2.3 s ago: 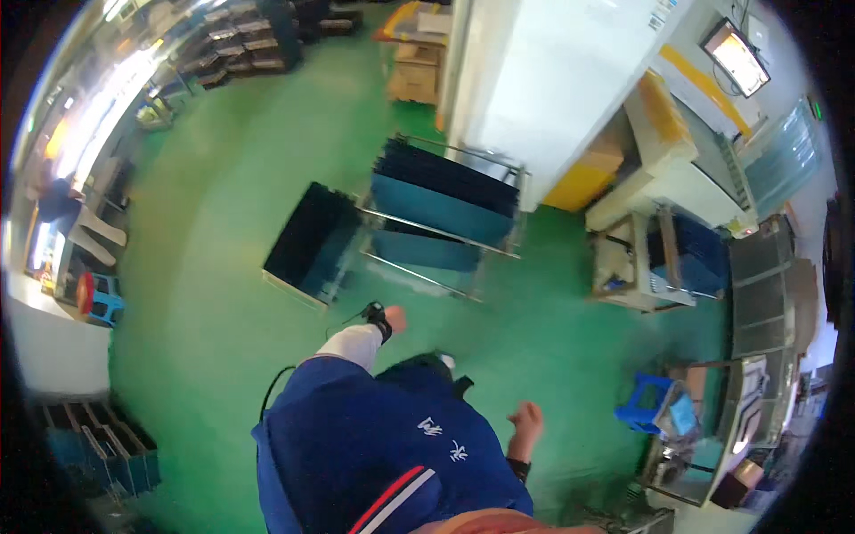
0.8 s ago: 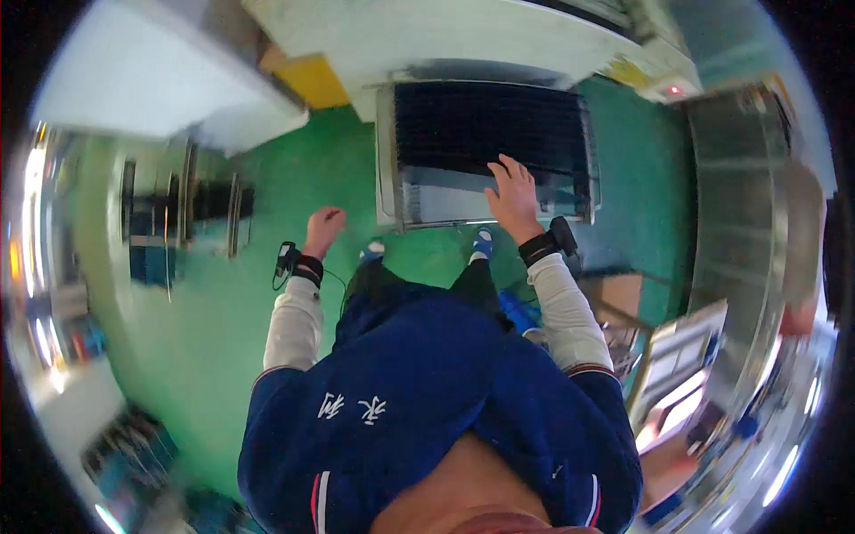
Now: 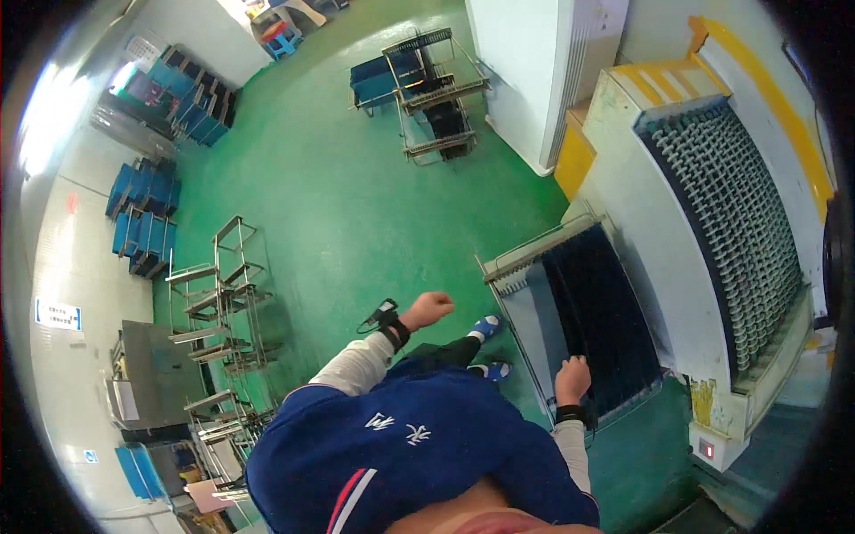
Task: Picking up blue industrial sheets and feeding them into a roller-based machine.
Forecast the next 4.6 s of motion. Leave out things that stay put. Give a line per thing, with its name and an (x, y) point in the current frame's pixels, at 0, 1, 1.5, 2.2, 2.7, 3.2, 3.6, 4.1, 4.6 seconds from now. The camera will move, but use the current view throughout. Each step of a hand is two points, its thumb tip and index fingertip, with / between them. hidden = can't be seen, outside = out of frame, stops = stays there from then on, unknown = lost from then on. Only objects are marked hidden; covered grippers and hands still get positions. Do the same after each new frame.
blue rectangular sheet: hidden (664, 272) (670, 291) (701, 246) (717, 200) (717, 186) (726, 187) (738, 177) (741, 174)
blue rectangular sheet: hidden (661, 275) (659, 285) (734, 320) (751, 300) (758, 284) (762, 281) (775, 263) hidden
left hand: (452, 308)/(449, 306) (535, 287)/(535, 289) (556, 263)/(564, 269) (614, 225)/(618, 226) (646, 174)/(648, 178) (658, 157)/(657, 164) (682, 190)/(673, 178) (700, 224)/(707, 196) (708, 221)/(713, 193)
right hand: (565, 363)/(571, 364) (660, 357)/(656, 355) (682, 317)/(678, 310) (694, 384)/(692, 377) (712, 383)/(711, 381) (727, 372)/(725, 370) (725, 350)/(741, 353) (731, 307)/(747, 308) unknown

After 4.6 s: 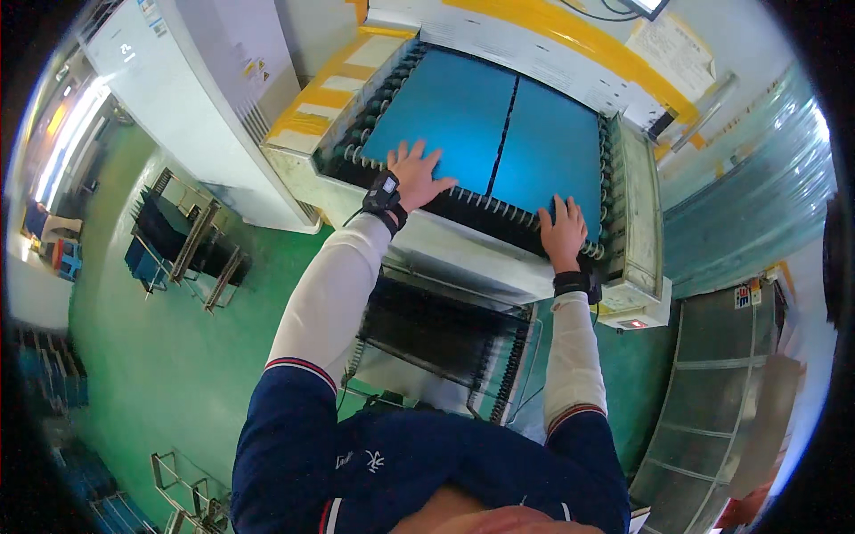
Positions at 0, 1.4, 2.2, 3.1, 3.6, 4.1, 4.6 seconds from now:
blue rectangular sheet: (448, 117) (461, 86) stops
blue rectangular sheet: hidden hidden hidden (416, 349) (436, 285) (422, 287) (438, 280)
blue rectangular sheet: hidden hidden hidden (422, 353) (445, 286) (430, 286) (454, 280)
left hand: (452, 183)/(440, 152) (331, 396)/(331, 395) (294, 400)/(297, 401) (323, 386)/(330, 384) (368, 372)/(370, 358) (362, 359)/(356, 342) (378, 345)/(380, 332)

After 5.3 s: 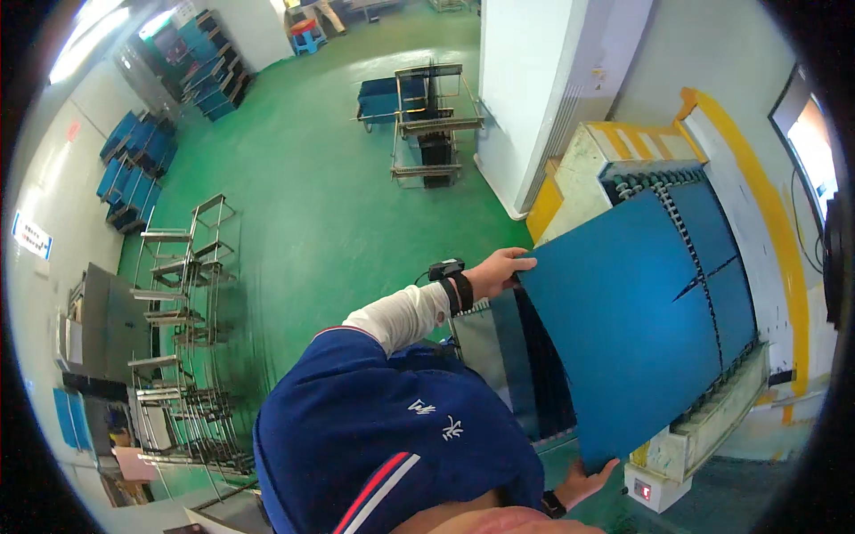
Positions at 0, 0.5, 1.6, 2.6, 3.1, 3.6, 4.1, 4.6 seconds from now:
blue rectangular sheet: (608, 267) (648, 266) (676, 262) (655, 249) (678, 253) (687, 252) stops
blue rectangular sheet: (641, 367) (662, 370) (681, 354) (680, 352) (688, 345) (694, 344) (698, 339) (701, 336)
left hand: (535, 261)/(537, 259) (535, 259)/(541, 256) (558, 239)/(561, 239) (572, 235)/(576, 240) (575, 227)/(578, 230) (581, 224)/(586, 224) stops
right hand: (610, 459)/(613, 453) (597, 442)/(596, 429) (618, 426)/(618, 420) (624, 418)/(623, 410) (631, 416)/(631, 410) (639, 408)/(637, 404) (642, 402)/(643, 399) (643, 399)/(644, 396)

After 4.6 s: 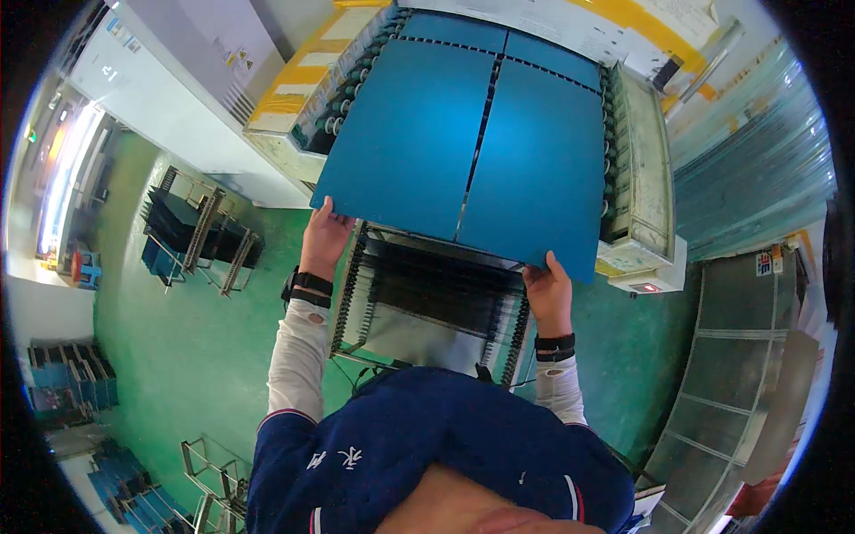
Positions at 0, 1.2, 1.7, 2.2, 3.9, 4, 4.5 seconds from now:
blue rectangular sheet: (414, 129) (412, 126) (393, 182) stops
left hand: (328, 199)/(334, 194) (321, 201)/(331, 194) (307, 319)/(314, 307) (332, 400)/(331, 394) (327, 437)/(329, 432) (338, 431)/(341, 426) (351, 428)/(352, 422)
right hand: (553, 254)/(549, 249) (553, 247)/(546, 249) (445, 327)/(449, 307) (440, 335)/(437, 313) (406, 309)/(410, 299) (398, 311)/(400, 301) (390, 309)/(392, 299)

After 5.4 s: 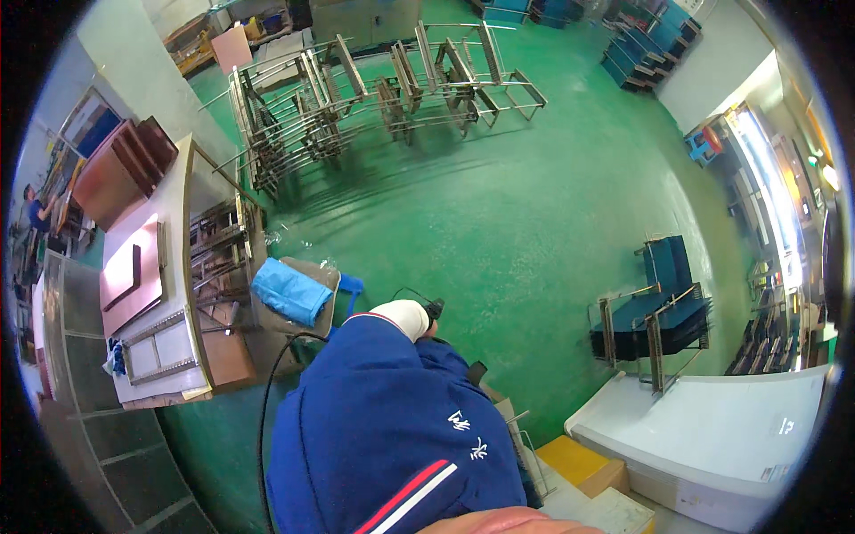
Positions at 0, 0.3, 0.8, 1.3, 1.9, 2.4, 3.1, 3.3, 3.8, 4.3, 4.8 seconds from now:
blue rectangular sheet: hidden hidden hidden hidden hidden hidden (469, 478) (469, 478) (467, 483) (476, 503) outside
blue rectangular sheet: hidden hidden hidden hidden hidden hidden hidden hidden hidden (478, 509) outside
left hand: (426, 344)/(423, 339) (422, 343)/(423, 336) (427, 344)/(424, 338) (429, 344)/(426, 339) (426, 343)/(424, 339) (429, 356)/(428, 352) (428, 367)/(428, 364) (428, 369)/(428, 366) (450, 386)/(450, 384) (493, 437)/(494, 433) (484, 501)/(483, 493)
right hand: (490, 469)/(495, 475) (491, 470)/(496, 475) (489, 473)/(494, 479) (488, 476)/(494, 482) (473, 481)/(477, 488) unknown

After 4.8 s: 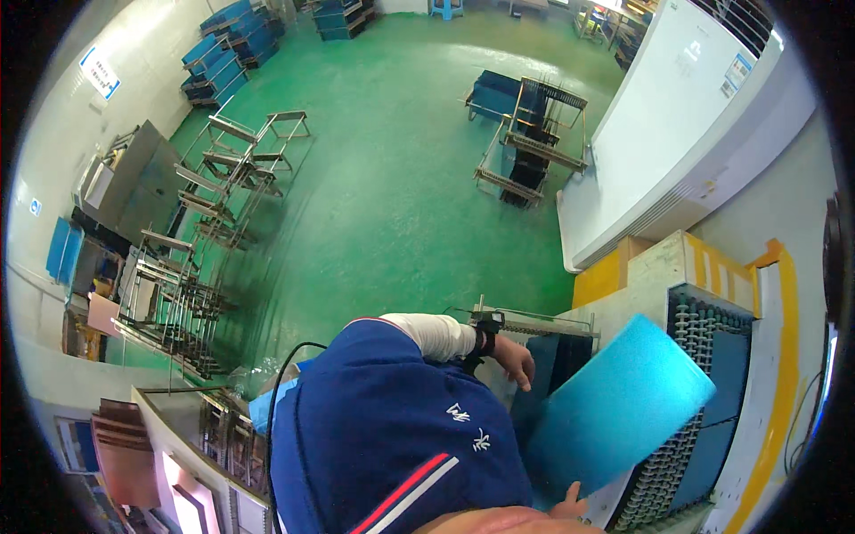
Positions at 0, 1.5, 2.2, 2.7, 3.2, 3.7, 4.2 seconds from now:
blue rectangular sheet: (617, 407) (632, 364) (650, 370) (657, 371) (660, 370) stops
blue rectangular sheet: (623, 413) (628, 472) (626, 487) (638, 480) (641, 476) (644, 476) (648, 476)
left hand: (526, 389)/(525, 385) (579, 325)/(587, 326) (601, 338)/(611, 333) (612, 336)/(622, 333) (618, 337)/(628, 333) (621, 338)/(627, 334) (625, 338)/(633, 335)
right hand: (579, 481)/(579, 482) (590, 514)/(590, 503) (540, 531)/(544, 526) (561, 523)/(567, 520) (567, 521)/(573, 518) (571, 520)/(577, 517) (576, 521)/(579, 518)

